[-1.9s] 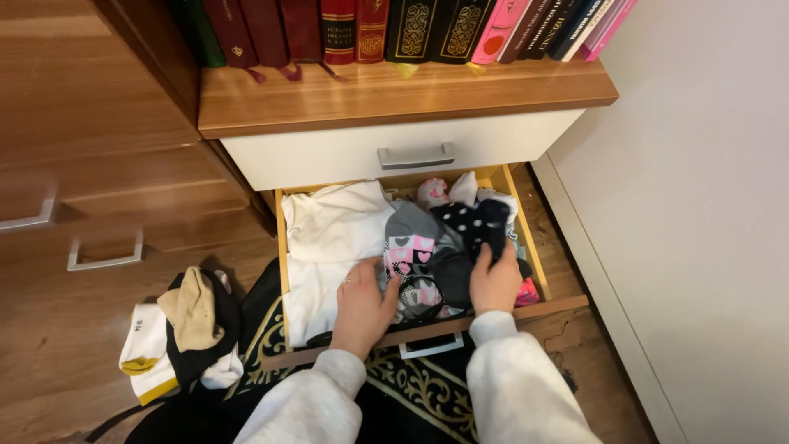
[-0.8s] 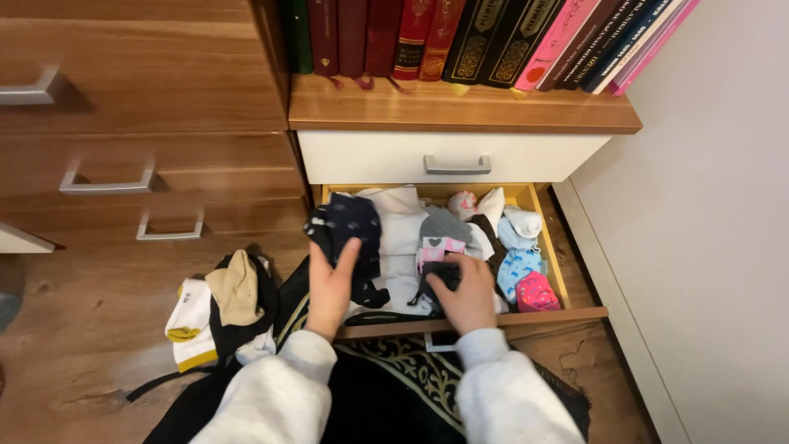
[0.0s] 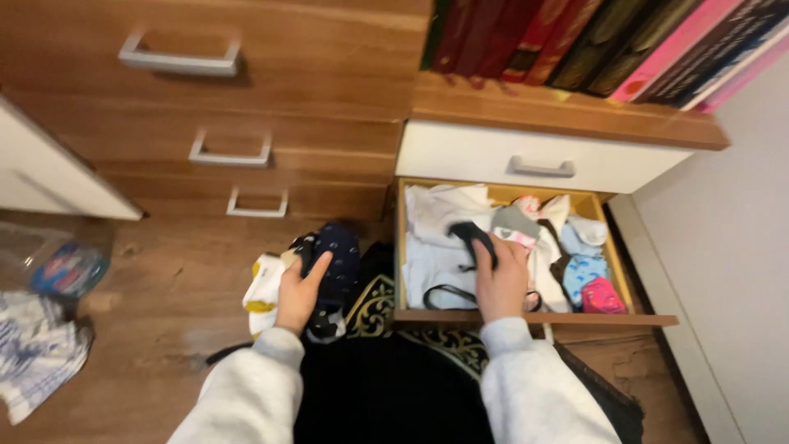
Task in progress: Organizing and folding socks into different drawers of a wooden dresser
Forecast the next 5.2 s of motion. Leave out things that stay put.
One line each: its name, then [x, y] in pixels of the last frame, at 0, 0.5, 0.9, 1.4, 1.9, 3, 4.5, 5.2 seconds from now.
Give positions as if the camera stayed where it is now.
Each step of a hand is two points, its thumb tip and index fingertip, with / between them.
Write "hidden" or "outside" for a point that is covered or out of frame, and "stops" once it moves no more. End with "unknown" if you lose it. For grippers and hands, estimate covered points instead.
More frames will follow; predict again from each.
black socks with white polka dots: [302, 248] [301, 246] [309, 272] stops
navy patterned socks: [337, 265] [385, 274] stops
dark gray socks: [473, 241] [341, 281] stops
gray and pink heart-patterned socks: [514, 233] [514, 233] [514, 233] [522, 254] [498, 255] [341, 233] [353, 270] [465, 286]
black cord: [454, 294] [454, 294] [493, 270] [504, 291] [472, 279] [314, 227] [294, 250] [294, 250]
left hand: [329, 251]/[325, 258] [314, 245]/[301, 245] [473, 288]/[465, 262] [476, 304]/[456, 291] [441, 269]/[435, 275] [316, 225]/[321, 227] [329, 241]/[350, 287] [441, 290]/[408, 268]
right hand: [477, 242]/[487, 234] [393, 251]/[394, 247] [482, 279]/[505, 261] [525, 264]/[529, 260] [512, 256]/[504, 256] [350, 230]/[343, 229] [356, 259]/[388, 227] [500, 283]/[502, 261]

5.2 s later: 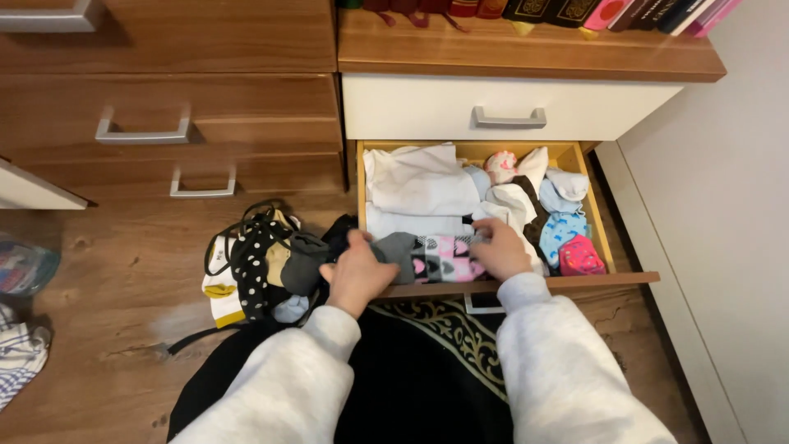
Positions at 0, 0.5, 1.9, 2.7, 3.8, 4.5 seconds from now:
black socks with white polka dots: [251, 264] [251, 264] [251, 264] [251, 264] [244, 280] [200, 274]
dark gray socks: [304, 263] [304, 263] [390, 245] [486, 257] [511, 262] [511, 262]
gray and pink heart-patterned socks: [432, 258] [421, 252] [412, 262] stops
left hand: [403, 265]/[369, 243] [417, 268]/[408, 268] [393, 225]/[387, 206] [410, 256]/[418, 248] [242, 245]/[248, 257] [176, 264]/[167, 270]
right hand: [471, 250]/[474, 226] [424, 269]/[436, 265] [391, 232]/[393, 216] [489, 250]/[504, 252] [308, 288]/[311, 287] [277, 252]/[287, 247]

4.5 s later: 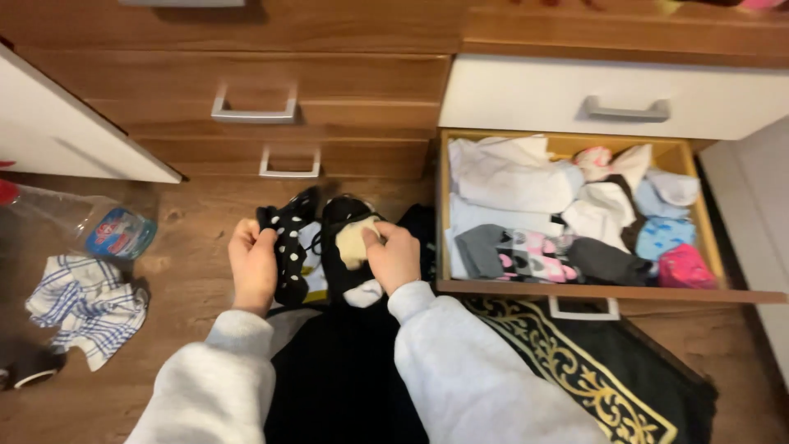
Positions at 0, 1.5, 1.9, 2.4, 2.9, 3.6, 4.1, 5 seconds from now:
black socks with white polka dots: [290, 247] [500, 144] stops
beige socks: [356, 242] [520, 201] [510, 182] [505, 188] [513, 181] stops
white socks with mustard trim: [313, 265] [313, 265] [313, 265] [313, 265] [302, 261] [305, 263] [483, 204] [527, 240]
left hand: [268, 236]/[261, 240] [522, 171]/[479, 150] [501, 214]/[503, 176] [486, 239]/[502, 199] [307, 271]/[272, 283] [312, 241]/[309, 241] [457, 170]/[459, 152] [481, 234]/[452, 208]
right hand: [364, 231]/[371, 227] [503, 217]/[519, 214] [496, 214]/[497, 172] [497, 219]/[506, 177] [364, 258]/[355, 236] [311, 291]/[327, 240] [491, 179]/[480, 168] [543, 269]/[553, 216]

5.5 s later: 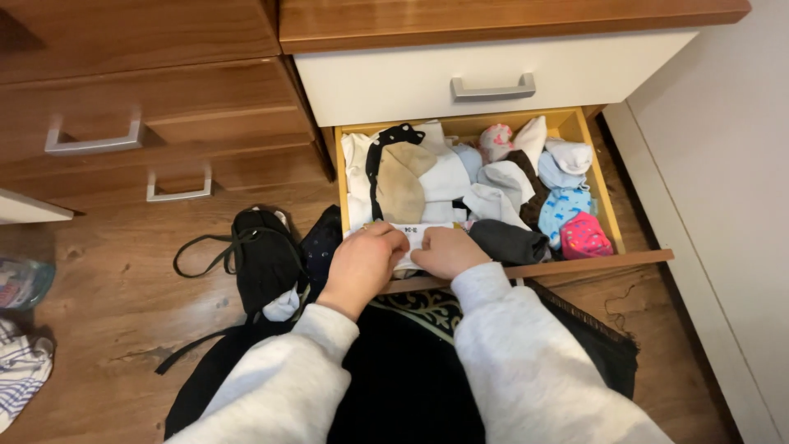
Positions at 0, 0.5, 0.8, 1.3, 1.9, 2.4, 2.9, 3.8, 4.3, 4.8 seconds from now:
navy patterned socks: [320, 247] [320, 247] [327, 244] [294, 228] [459, 180] [456, 178] [465, 190] stops
black cord: [216, 252] [216, 252] [216, 252] [216, 252] [216, 252] [216, 252] [216, 252] [223, 273] [224, 274] [236, 271]
white socks with mustard trim: [413, 242] [395, 244] [406, 253] stops
black folded cloth: [265, 259] [265, 259] [265, 259] [265, 259] [265, 259] [265, 259] [265, 259] [267, 261] [269, 242] [237, 222]
left hand: [403, 255]/[399, 252] [357, 227]/[370, 212] [331, 250]/[311, 230] [290, 218]/[271, 217] [452, 210]/[450, 173] [437, 215]/[451, 187] [397, 195]/[400, 195] [214, 297]/[226, 294] [217, 282]/[220, 274] [221, 227]/[162, 208]
right hand: [414, 256]/[425, 257] [411, 246]/[429, 242] [351, 209]/[360, 207] [311, 237]/[322, 189] [460, 179]/[495, 150] [443, 218]/[459, 176] [422, 214]/[416, 165] [277, 235]/[292, 226] [258, 221]/[271, 208] [232, 219]/[246, 211]

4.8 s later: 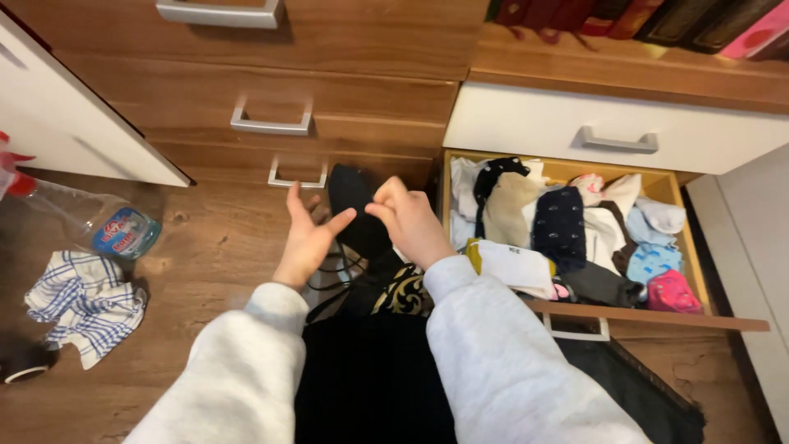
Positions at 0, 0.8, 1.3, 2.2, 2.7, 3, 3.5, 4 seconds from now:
black folded cloth: [359, 212] [662, 86] [583, 214] [507, 218] [506, 214] [499, 216] [505, 208] [505, 208]
bluish-white cloth: [363, 299] [363, 299] [363, 299] [363, 299] [363, 299] [363, 299] [378, 240] [426, 200]
pinkish-white cloth with straps: [366, 212] [366, 212] [366, 212] [366, 212] [366, 212] [366, 212] [366, 212] [402, 234]
left hand: [354, 213]/[296, 187] [598, 115]/[596, 90] [560, 236]/[555, 213] [513, 261]/[497, 195] [509, 254]/[497, 190] [496, 241]/[485, 202] [354, 239]/[356, 233] [413, 210]/[407, 198]
right hand: [366, 207]/[378, 203] [677, 55]/[666, 48] [571, 204]/[558, 191] [484, 229]/[504, 190] [484, 228]/[506, 188] [485, 221]/[510, 188] [392, 238]/[394, 237] [407, 205]/[407, 195]

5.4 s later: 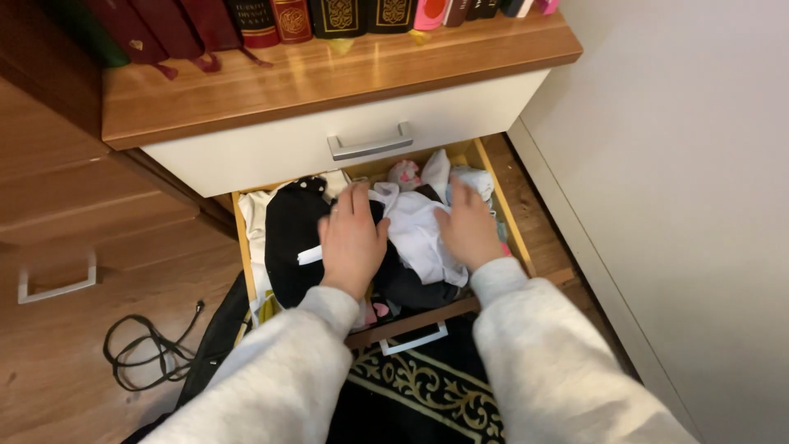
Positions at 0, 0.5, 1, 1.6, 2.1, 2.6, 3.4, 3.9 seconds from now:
black cord: [148, 350] [148, 350] [148, 350] [151, 344] [149, 329] [311, 188] [429, 200] [429, 200]
bluish-white cloth: [422, 234] [394, 230] [407, 243] stops
pinkish-white cloth with straps: [385, 203] [354, 212] [353, 219] stops
left hand: [384, 222]/[363, 183] [385, 263]/[378, 213] [176, 324]/[185, 298] [167, 367]/[181, 347] [151, 324]/[164, 314] [299, 195]/[307, 186] [378, 287]/[346, 221] [382, 291]/[346, 221]
right hand: [435, 211]/[451, 179] [379, 239]/[387, 204] [214, 293]/[190, 252] [192, 374]/[189, 337] [107, 375]/[134, 292] [298, 211]/[289, 225] [403, 221]/[451, 195] [385, 238]/[402, 216]

